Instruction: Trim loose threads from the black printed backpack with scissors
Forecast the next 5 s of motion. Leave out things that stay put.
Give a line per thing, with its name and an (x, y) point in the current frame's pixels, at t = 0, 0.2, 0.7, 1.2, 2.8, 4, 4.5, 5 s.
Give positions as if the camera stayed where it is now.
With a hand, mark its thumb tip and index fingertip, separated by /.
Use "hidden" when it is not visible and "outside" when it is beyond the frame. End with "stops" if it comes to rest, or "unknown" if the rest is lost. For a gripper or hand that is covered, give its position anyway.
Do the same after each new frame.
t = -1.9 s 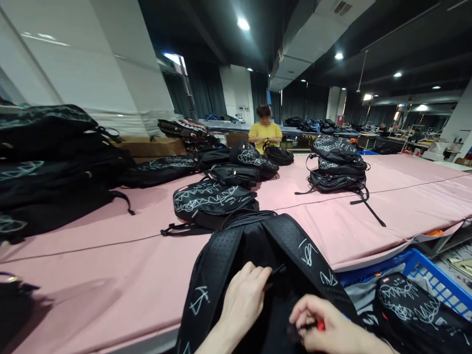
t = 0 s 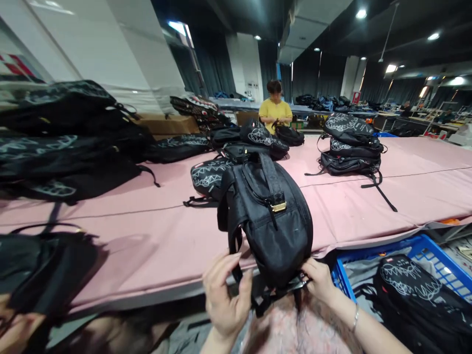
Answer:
black backpack with white print: (269, 221) (266, 222) (269, 215) (276, 225) (270, 229) hidden (228, 233) (244, 211)
small red-handled scissors: (302, 281) (301, 280) (293, 271) (304, 282) (294, 293) hidden (286, 287) (278, 280)
left hand: (246, 270)/(234, 256) (269, 286)/(244, 272) (271, 238)/(253, 226) (271, 234)/(252, 229) (264, 261)/(279, 257) unknown
right hand: (308, 274)/(297, 272) (301, 273)/(294, 277) (287, 264)/(285, 264) (299, 273)/(290, 266) (292, 284)/(282, 282) unknown

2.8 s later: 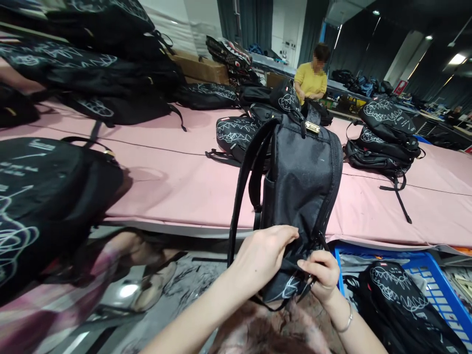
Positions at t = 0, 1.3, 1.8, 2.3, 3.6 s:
black backpack with white print: (295, 206) hidden (249, 196) (268, 179) (269, 178)
small red-handled scissors: (308, 279) hidden (294, 266) (287, 257) (284, 255)

